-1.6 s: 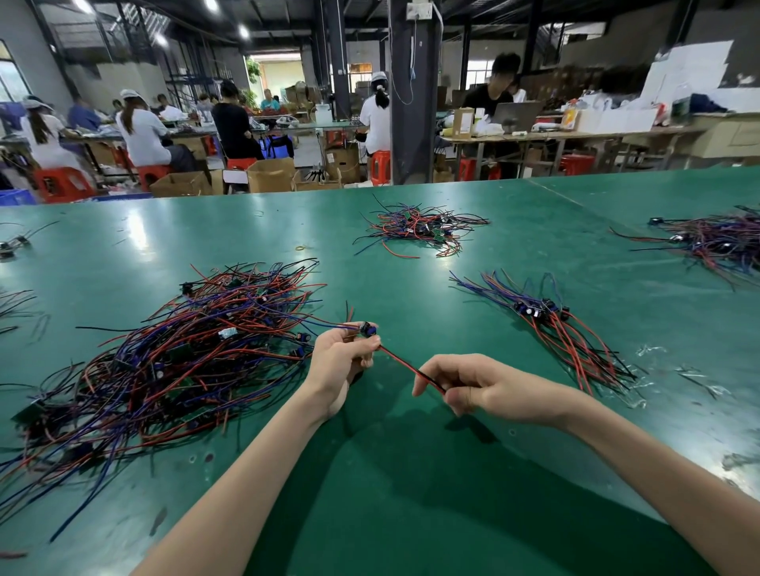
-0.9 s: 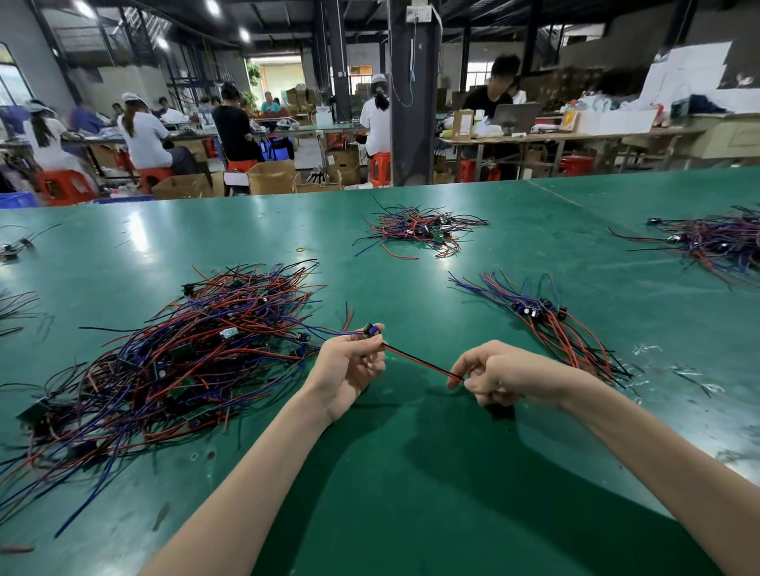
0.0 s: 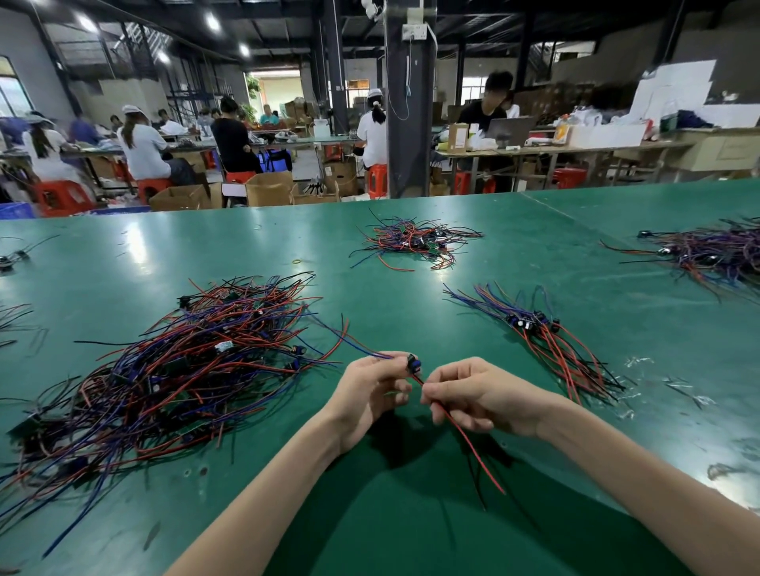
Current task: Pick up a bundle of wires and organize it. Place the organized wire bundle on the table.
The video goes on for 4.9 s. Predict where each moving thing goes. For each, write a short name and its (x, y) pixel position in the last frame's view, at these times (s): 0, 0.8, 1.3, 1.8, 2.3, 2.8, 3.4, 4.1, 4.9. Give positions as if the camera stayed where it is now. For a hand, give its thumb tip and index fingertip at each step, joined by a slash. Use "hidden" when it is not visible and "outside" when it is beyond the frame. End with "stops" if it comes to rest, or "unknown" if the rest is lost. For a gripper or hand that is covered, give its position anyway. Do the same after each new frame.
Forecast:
small module with red, black and blue wires: (413, 365) (543, 313) (546, 314) hidden hidden hidden hidden hidden hidden
small module with red, black and blue wires: hidden hidden hidden hidden (196, 308) (204, 278) (183, 219) (323, 285) (384, 341)
left hand: (408, 365)/(415, 362) (373, 349)/(388, 350) (386, 364)/(398, 363) (240, 306)/(244, 290) (202, 319)/(197, 313) (194, 283)/(212, 272) (176, 223)/(171, 208) (331, 288)/(322, 284) (386, 361)/(388, 340)
right hand: (422, 393)/(426, 402) (550, 328)/(550, 336) (552, 317)/(565, 314) (485, 349)/(461, 343) (486, 339)/(470, 333) (511, 353)/(487, 352) (511, 358)/(481, 350) (483, 361)/(460, 365) (489, 378)/(467, 371)

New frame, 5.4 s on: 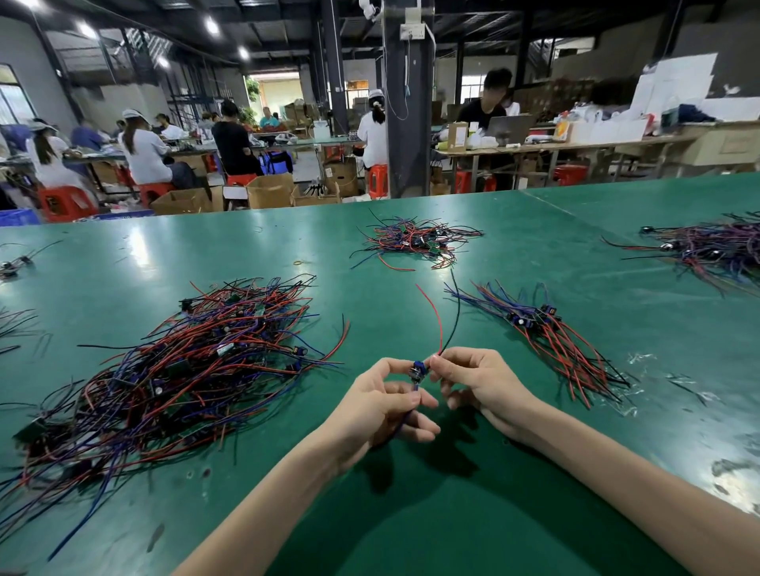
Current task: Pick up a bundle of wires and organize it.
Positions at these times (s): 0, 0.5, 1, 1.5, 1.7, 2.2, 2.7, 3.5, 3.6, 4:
small module with red, black and blue wires: (418, 371) (421, 381) (425, 388) (423, 392) (417, 398) (427, 408) (395, 391) (428, 400) (428, 390) (417, 385)
left hand: (419, 398)/(423, 375) (420, 378)/(419, 379) (430, 392)/(424, 390) (429, 397)/(425, 388) (419, 396)/(428, 397) (434, 409)/(435, 415) (402, 391)/(407, 396) (435, 392)/(429, 400) (431, 390)/(427, 397) (417, 379)/(422, 386)
right hand: (428, 363)/(426, 371) (421, 369)/(428, 374) (434, 353)/(441, 356) (471, 324)/(482, 328) (468, 325)/(481, 326) (459, 328)/(476, 329) (454, 328)/(466, 335) (437, 349)/(446, 353) stops

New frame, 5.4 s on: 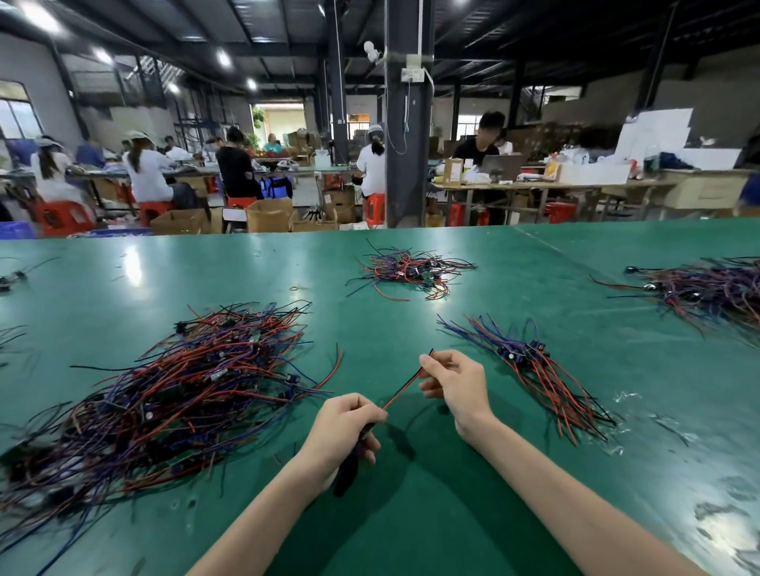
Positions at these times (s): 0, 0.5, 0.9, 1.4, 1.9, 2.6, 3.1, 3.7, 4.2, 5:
small module with red, black and blue wires: (373, 420) (380, 419) (403, 425) (365, 402) (373, 400) (367, 390) (362, 390) (343, 380) (332, 375) (321, 371)
left hand: (382, 417)/(376, 423) (387, 417)/(383, 425) (410, 423)/(408, 431) (366, 381)/(364, 385) (375, 387)/(375, 384) (379, 399)/(376, 378) (378, 400)/(368, 381) (358, 389)/(347, 371) (348, 382)/(335, 369) (335, 378)/(319, 364)
right hand: (421, 359)/(426, 363) (435, 353)/(439, 362) (437, 348)/(444, 352) (380, 415)/(374, 405) (376, 414)/(376, 413) (377, 426)/(376, 426) (376, 424)/(380, 432) (360, 437)/(372, 437) (359, 440)/(373, 441) (365, 452)/(370, 451)

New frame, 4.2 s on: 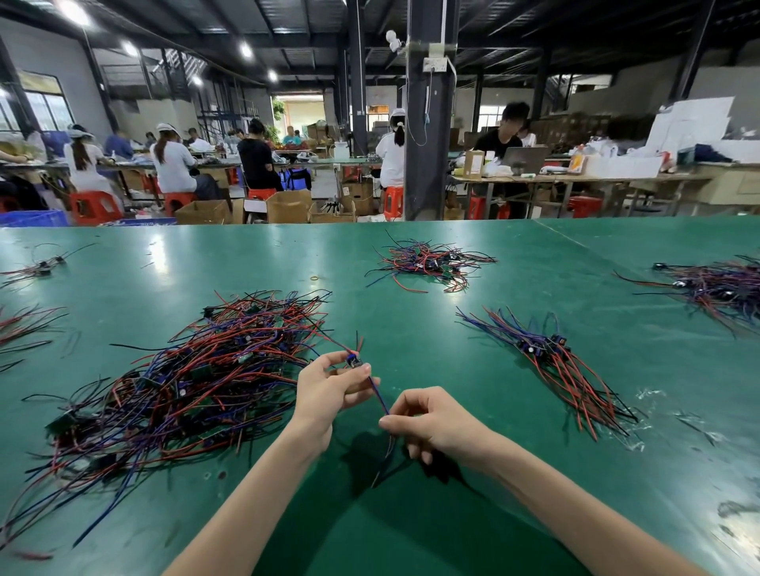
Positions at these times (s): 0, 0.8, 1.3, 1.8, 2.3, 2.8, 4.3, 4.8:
small module with red, black and blue wires: (354, 361) (343, 356) (334, 351) (334, 353) (343, 360) (345, 361) (339, 360) (333, 357)
left hand: (369, 368)/(357, 356) (356, 364)/(341, 350) (348, 359)/(332, 346) (349, 362)/(333, 346) (355, 369)/(341, 354) (359, 372)/(348, 359) (355, 370)/(344, 357) (352, 365)/(337, 353)
right hand: (379, 424)/(393, 425) (385, 435)/(390, 434) (383, 431)/(388, 438) (393, 443)/(380, 447) (386, 451)/(368, 454) (399, 454)/(370, 459) (395, 411)/(375, 383) (405, 439)/(401, 414)

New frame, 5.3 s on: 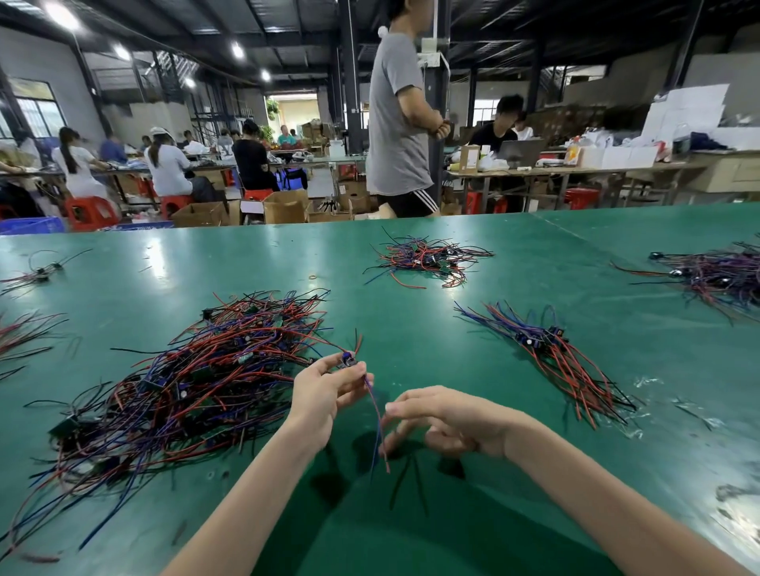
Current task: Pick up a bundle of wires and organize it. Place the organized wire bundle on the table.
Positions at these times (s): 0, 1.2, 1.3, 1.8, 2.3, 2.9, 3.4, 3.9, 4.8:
small module with red, black and blue wires: (349, 359) (555, 334) (555, 334) hidden hidden hidden hidden hidden hidden
small module with red, black and blue wires: hidden hidden hidden hidden hidden hidden (257, 345) (256, 318) (436, 342)
left hand: (365, 369)/(355, 358) (388, 372)/(399, 366) (381, 367)/(394, 362) (362, 356)/(359, 357) (371, 360)/(364, 359) (374, 369)/(367, 370) (251, 348)/(260, 344) (258, 313)/(263, 321) (405, 393)/(398, 401)
right hand: (385, 412)/(387, 422) (565, 355)/(556, 353) (568, 353)/(565, 349) (477, 380)/(462, 370) (471, 388)/(456, 378) (469, 388)/(455, 380) (469, 387)/(456, 379) (471, 386)/(457, 379) (434, 347)/(423, 350)

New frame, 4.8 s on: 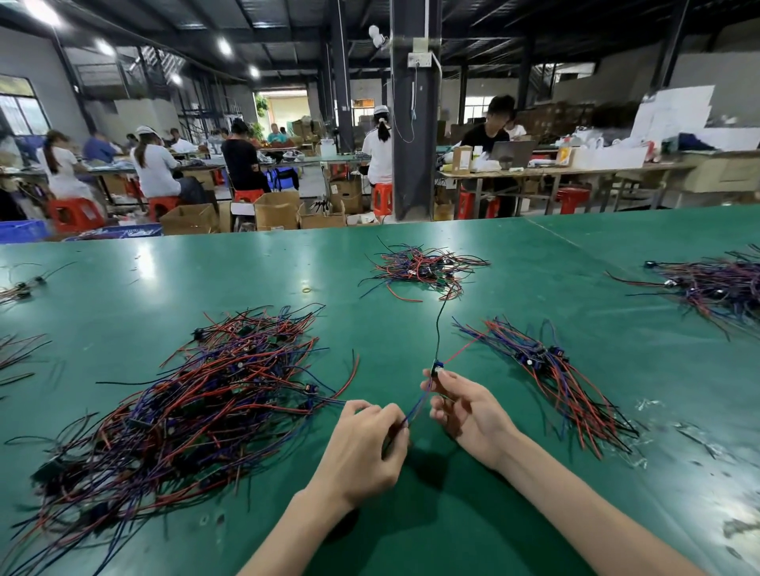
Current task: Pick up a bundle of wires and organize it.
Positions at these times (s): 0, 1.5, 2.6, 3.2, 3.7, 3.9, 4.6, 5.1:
small module with red, black and blue wires: (437, 371) (412, 408) (398, 409) (396, 426) (407, 432) (415, 430) (419, 437) (412, 431)
left hand: (405, 426)/(398, 434) (417, 398)/(415, 414) (398, 393)/(401, 399) (407, 415)/(410, 420) (415, 422)/(413, 428) (431, 422)/(417, 431) (424, 425)/(424, 433) (423, 422)/(416, 429)
right hand: (435, 374)/(423, 377) (405, 400)/(408, 395) (398, 391)/(401, 388) (400, 386)/(398, 389) (434, 360)/(437, 365) (427, 366)/(429, 370) (435, 356)/(436, 366) (445, 356)/(449, 364)

